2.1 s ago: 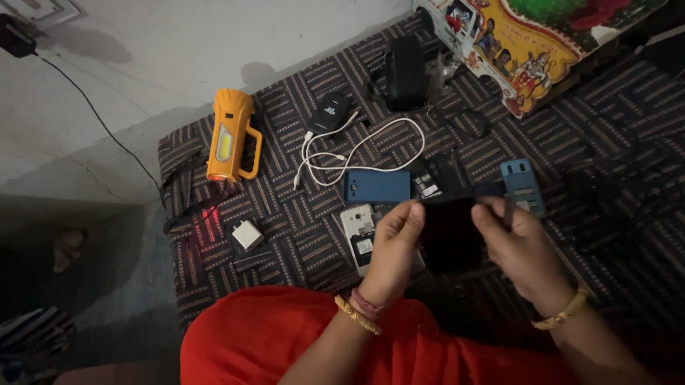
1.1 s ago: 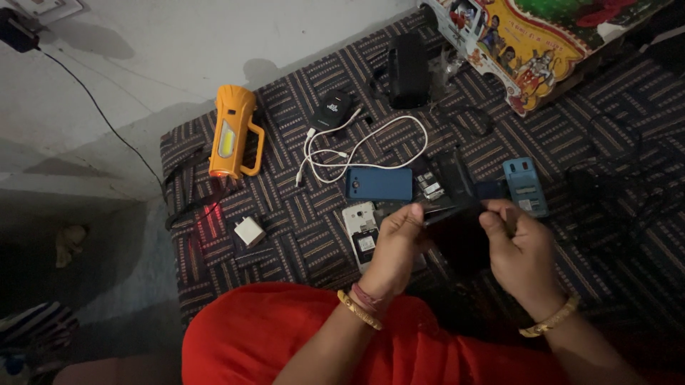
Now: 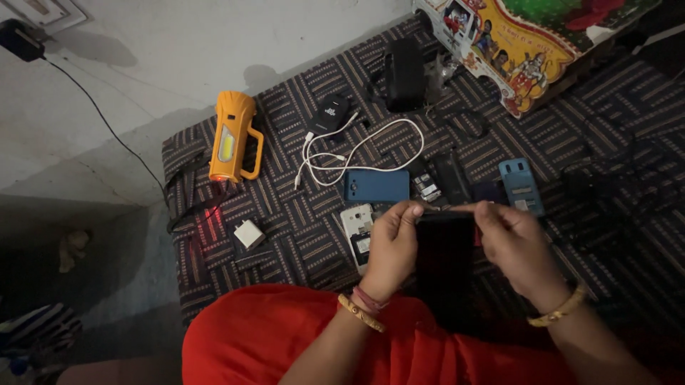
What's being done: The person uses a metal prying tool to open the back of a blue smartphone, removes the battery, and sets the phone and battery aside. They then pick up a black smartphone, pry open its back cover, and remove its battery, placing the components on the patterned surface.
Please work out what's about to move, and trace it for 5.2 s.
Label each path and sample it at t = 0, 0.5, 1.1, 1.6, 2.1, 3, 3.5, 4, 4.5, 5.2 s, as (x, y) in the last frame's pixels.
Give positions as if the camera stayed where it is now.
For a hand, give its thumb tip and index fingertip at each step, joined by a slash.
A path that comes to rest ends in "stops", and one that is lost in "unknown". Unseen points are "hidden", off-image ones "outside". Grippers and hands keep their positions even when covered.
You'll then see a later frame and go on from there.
black smartphone: (445, 260) (448, 268) (461, 276) (467, 269) (472, 258) (480, 257) (464, 234) (441, 222) (435, 223) (440, 237)
left hand: (418, 205)/(432, 212) (422, 211)/(430, 216) (430, 216)/(444, 221) (440, 209)/(443, 211) (453, 223)/(450, 233) (455, 230)/(451, 242) (418, 205)/(428, 214) (389, 198)/(414, 201) (383, 193)/(406, 200) (400, 203)/(419, 212)
right hand: (480, 207)/(464, 226) (476, 210)/(469, 235) (485, 210)/(469, 226) (490, 201)/(484, 233) (497, 193)/(488, 228) (499, 193)/(484, 217) (474, 209)/(469, 201) (458, 228)/(468, 215) (455, 233)/(460, 213) (451, 249)/(453, 200)

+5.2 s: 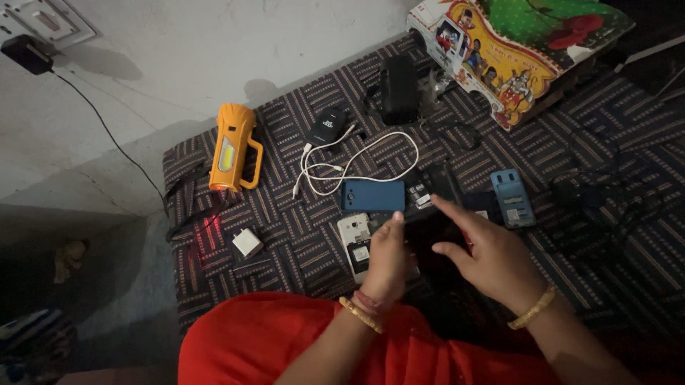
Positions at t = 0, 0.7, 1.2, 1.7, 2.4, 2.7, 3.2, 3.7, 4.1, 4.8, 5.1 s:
black smartphone: (433, 246) (429, 259) (460, 237) (469, 238) (478, 238) (454, 237) (407, 226) (402, 227) (403, 229) (434, 254) (428, 251)
black phone case: hidden (418, 246) (400, 223) (410, 217) (501, 177) (508, 194) (504, 202) (499, 196) (474, 165) stops
metal prying tool: hidden hidden hidden hidden (500, 265) (491, 266) (500, 271) (499, 263) (496, 253) (477, 247) (461, 239)
left hand: (396, 213)/(414, 222) (401, 210)/(411, 221) (354, 197)/(368, 211) (351, 195)/(369, 196) (384, 201)/(408, 205) (422, 213)/(437, 223) (389, 213)/(413, 211) (381, 217)/(402, 217) (382, 220)/(403, 221) (443, 245)/(466, 273) (436, 238)/(455, 267)
right hand: (444, 257)/(446, 210) (438, 251)/(449, 219) (475, 210)/(472, 201) (455, 246)/(450, 243) (497, 197)/(504, 211) (492, 192)/(499, 206) (492, 203)/(492, 214) (504, 203)/(510, 219) (519, 186)/(502, 192) (517, 179)/(478, 185) (469, 203)/(466, 183)

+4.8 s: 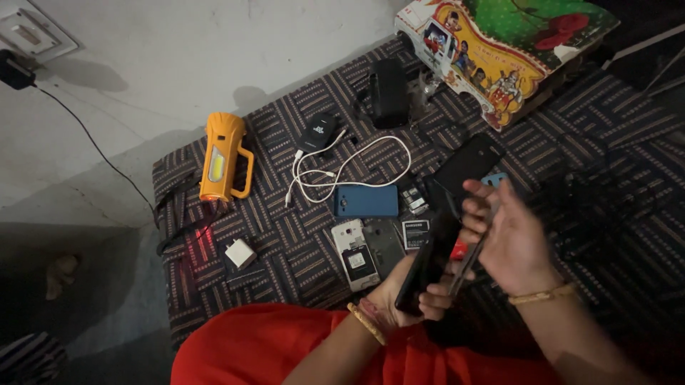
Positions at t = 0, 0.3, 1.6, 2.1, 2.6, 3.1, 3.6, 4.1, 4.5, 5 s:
black smartphone: (428, 260) (423, 256) (402, 221) (396, 228) (395, 235) (398, 237) (401, 236) (408, 242) stops
metal prying tool: (471, 251) (455, 244) (502, 228) (492, 253) (496, 259) (495, 262) (499, 267) (520, 247) (509, 249) (496, 299)
left hand: (437, 250)/(461, 278) (430, 243)/(450, 272) (415, 243)/(418, 217) (420, 248)/(407, 217) (421, 248)/(403, 217) (425, 251)/(404, 218) (427, 253)/(406, 218) (439, 263)/(415, 228) (434, 259)/(418, 224) (432, 257)/(411, 222)
right hand: (507, 182)/(469, 189) (460, 208)/(457, 187) (487, 222)/(497, 217) (471, 246)/(485, 234) (442, 251)/(447, 227) (444, 250)/(448, 233) (443, 251)/(448, 233) (476, 225)/(483, 213) (460, 242)/(457, 230) (443, 258)/(438, 247)

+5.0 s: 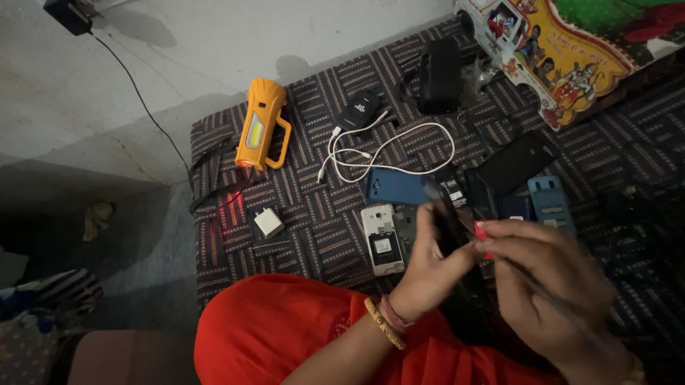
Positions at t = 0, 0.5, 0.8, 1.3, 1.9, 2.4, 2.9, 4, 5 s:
black smartphone: (449, 225) (441, 220) (442, 220) (447, 222) (460, 228) (463, 229) (465, 229) (423, 217) (424, 210)
metal prying tool: (551, 297) (487, 301) (501, 303) (535, 279) (580, 246) (583, 256) (554, 290) (616, 245) (534, 242)
left hand: (475, 246)/(456, 208) (468, 237)/(442, 208) (475, 242)/(444, 203) (471, 242)/(448, 206) (487, 255)/(470, 211) (487, 258)/(473, 213) (492, 260)/(476, 214) (418, 201)/(438, 209) (393, 187)/(448, 184)
right hand: (495, 247)/(492, 235) (468, 262)/(462, 246) (468, 258)/(460, 243) (476, 253)/(475, 234) (514, 229)/(503, 219) (512, 233)/(504, 217) (509, 234)/(504, 224) (553, 209)/(538, 196) (486, 231)/(497, 223)

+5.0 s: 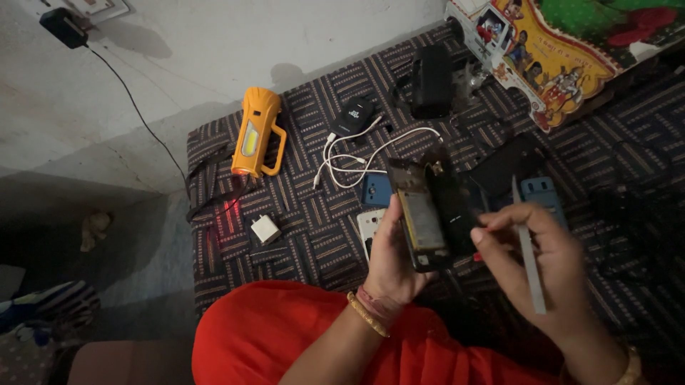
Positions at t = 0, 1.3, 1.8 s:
metal prying tool: (528, 246) (580, 237) (500, 246)
black phone back cover: (454, 203) (471, 196) (470, 193)
left hand: (389, 193)/(442, 189) (370, 195)/(442, 191) (375, 195)/(443, 196)
right hand: (480, 236)/(490, 227) (551, 204)/(564, 178) (457, 248)/(443, 234)

